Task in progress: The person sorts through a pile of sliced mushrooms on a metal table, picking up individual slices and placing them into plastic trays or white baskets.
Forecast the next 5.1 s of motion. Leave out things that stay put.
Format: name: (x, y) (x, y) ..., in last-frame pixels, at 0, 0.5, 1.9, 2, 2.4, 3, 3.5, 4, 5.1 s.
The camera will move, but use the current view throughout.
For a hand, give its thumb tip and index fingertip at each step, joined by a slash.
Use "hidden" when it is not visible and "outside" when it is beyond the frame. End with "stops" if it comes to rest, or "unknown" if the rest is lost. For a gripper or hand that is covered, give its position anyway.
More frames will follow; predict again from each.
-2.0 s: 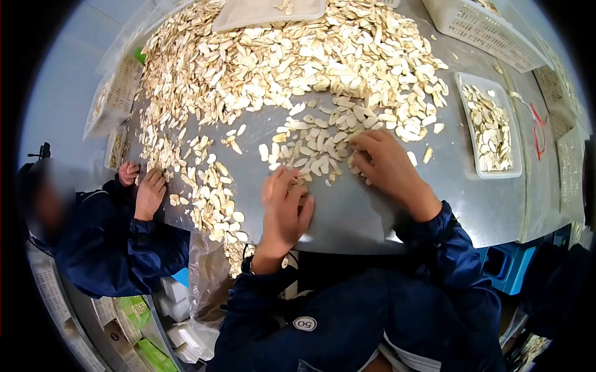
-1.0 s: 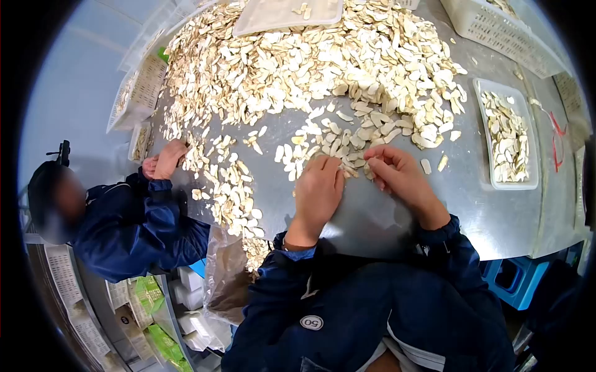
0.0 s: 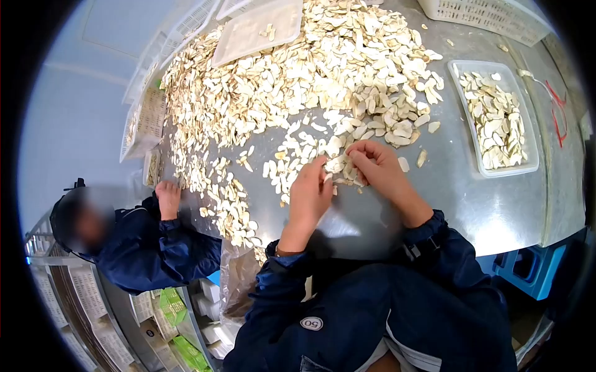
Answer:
handful of pale mushroom slices: (356, 164) (378, 151) (374, 153) (374, 154) (376, 150) (380, 148) (398, 139) (396, 141) (403, 142)
small cluster of mushroom slices: (307, 163) (323, 162) (336, 165) stops
left hand: (329, 179)/(323, 158) (344, 130)/(348, 114) (323, 109)/(325, 105) (324, 115)/(323, 109) (322, 124)/(322, 117) (346, 139)/(345, 129) (354, 139)/(355, 131) (342, 136)/(345, 126) (351, 151)/(354, 137)
right hand: (352, 154)/(348, 158) (379, 132)/(367, 129) (371, 135)/(361, 136) (371, 136)/(362, 138) (374, 137)/(365, 136) (378, 133)/(370, 132) (396, 122)/(389, 121) (393, 124)/(387, 123) (411, 114)/(394, 120)

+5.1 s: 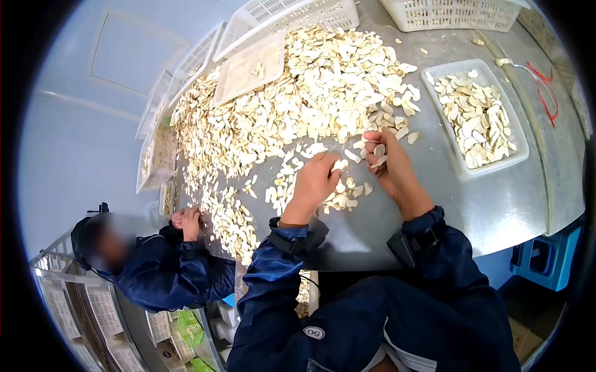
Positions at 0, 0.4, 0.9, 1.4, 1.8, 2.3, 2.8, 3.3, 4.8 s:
handful of pale mushroom slices: (379, 156) (378, 161) (369, 168) (347, 182) (340, 194) (341, 183) (343, 183) (344, 182) (341, 186)
left hand: (337, 172)/(338, 158) (338, 172)/(338, 160) (341, 163)/(338, 152) (320, 206)/(320, 197) (275, 212)/(273, 204) (296, 184)/(292, 179) (281, 197)/(278, 190) (276, 206)/(275, 199) (308, 187)/(305, 181)
right hand: (383, 130)/(368, 138) (381, 130)/(366, 137) (363, 143)/(356, 145) (339, 183)/(338, 176) (333, 195)/(331, 187) (333, 185)/(332, 178) (334, 184)/(332, 176) (335, 184)/(333, 177) (335, 180)/(326, 180)

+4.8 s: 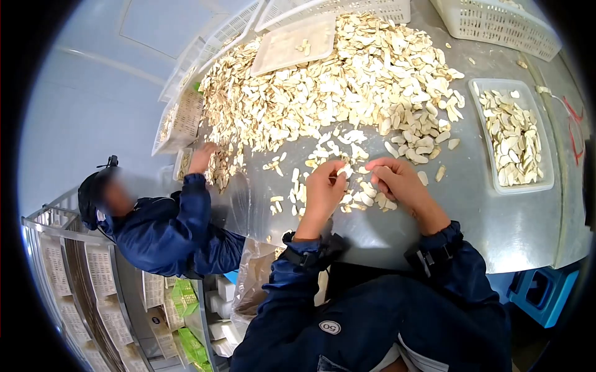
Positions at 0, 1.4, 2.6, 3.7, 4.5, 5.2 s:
handful of pale mushroom slices: (380, 179) (397, 169) (388, 174) (384, 182) (396, 175) (396, 175)
left hand: (344, 174)/(341, 167) (356, 157)/(360, 150) (347, 149)/(364, 149) (371, 181)/(373, 169) (296, 205)/(293, 195) (285, 200)/(283, 195)
right hand: (375, 171)/(366, 170) (397, 161)/(395, 166) (388, 167)/(389, 173) (382, 162)/(364, 155) (391, 156)/(383, 154) (389, 157)/(383, 155)

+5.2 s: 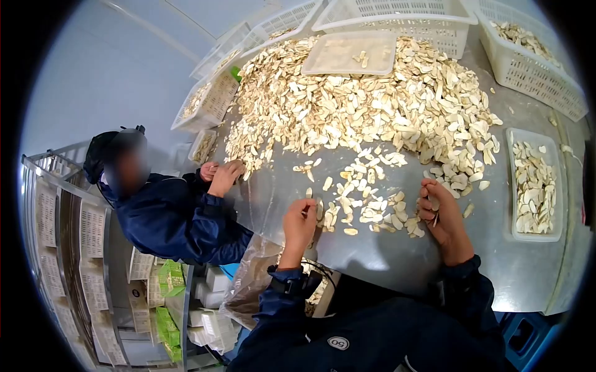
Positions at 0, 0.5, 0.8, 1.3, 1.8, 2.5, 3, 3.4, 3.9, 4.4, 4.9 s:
handful of pale mushroom slices: (433, 205) (431, 208) (430, 209) (430, 208) (435, 205) (433, 206) (442, 202) (450, 200) (447, 202) (453, 200) (454, 200)
small cluster of mushroom slices: (366, 195) (366, 195) (366, 195) (380, 201) (383, 208) (376, 210) (381, 209) (378, 213) (344, 213) (334, 207) (334, 207)
left hand: (314, 207)/(314, 202) (347, 194)/(344, 191) (337, 192)/(336, 187) (361, 192)/(358, 185) (370, 175)/(370, 170) (366, 185)/(366, 181) (394, 176)/(393, 158) (371, 198)/(373, 183) (372, 210)/(375, 201) (394, 233)/(396, 226) (425, 220)/(424, 212)
right hand: (431, 187)/(425, 183) (427, 188)/(421, 185) (425, 188)/(419, 185) (425, 189)/(420, 185) (431, 187)/(426, 184) (429, 187)/(424, 183) (439, 183)/(434, 179) (449, 178)/(444, 173) (445, 181)/(441, 176) (453, 177)/(448, 172) (455, 176)/(450, 170)

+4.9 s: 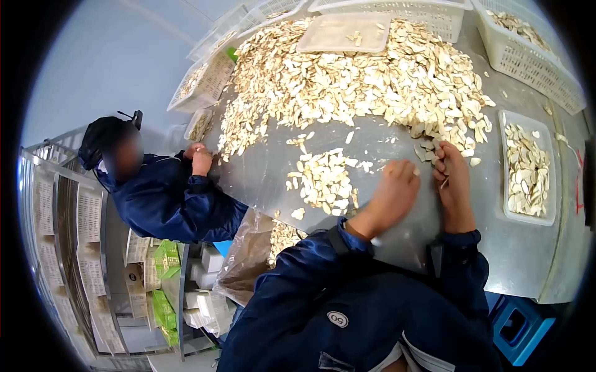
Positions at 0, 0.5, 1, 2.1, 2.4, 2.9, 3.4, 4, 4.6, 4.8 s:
handful of pale mushroom slices: (444, 172) (443, 172) (442, 172) (379, 152) (381, 149) (381, 147) (386, 148) (393, 152) (384, 149) (386, 150)
small cluster of mushroom slices: (325, 180) (289, 210) (294, 242) hidden hidden hidden hidden hidden hidden hidden
oval pale mushroom slice: hidden hidden hidden hidden hidden hidden (411, 124) (409, 145) hidden hidden
left hand: (415, 191)/(414, 182) (346, 206)/(340, 199) (285, 218)/(283, 216) (377, 135)/(379, 137) (374, 131)/(380, 131) (375, 129)/(384, 126) (381, 131)/(389, 129) (391, 134)/(399, 135) (381, 131)/(389, 131) (383, 132)/(390, 130)
right hand: (445, 149)/(440, 143) (442, 148)/(437, 143) (440, 148)/(435, 144) (415, 118)/(411, 112) (411, 120)/(408, 117) (412, 119)/(407, 115) (414, 124)/(416, 125) (425, 141)/(425, 136) (431, 149)/(436, 144) (428, 153)/(434, 146)

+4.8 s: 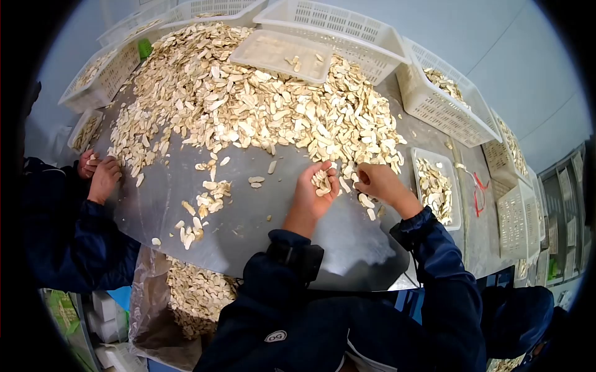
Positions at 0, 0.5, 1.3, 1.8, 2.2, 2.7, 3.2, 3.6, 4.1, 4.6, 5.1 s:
oval pale mushroom slice: hidden hidden hidden hidden hidden (356, 180) (336, 176) hidden hidden hidden hidden
right hand: (359, 185)/(365, 179) (358, 170)/(352, 166) (344, 170)/(350, 170) (354, 174)/(366, 177) (356, 182)/(363, 178) (364, 181)/(365, 178) (354, 172)/(358, 173) (351, 178)/(352, 175) (351, 165)/(349, 173) (363, 171)/(361, 169) (357, 175)/(360, 174)

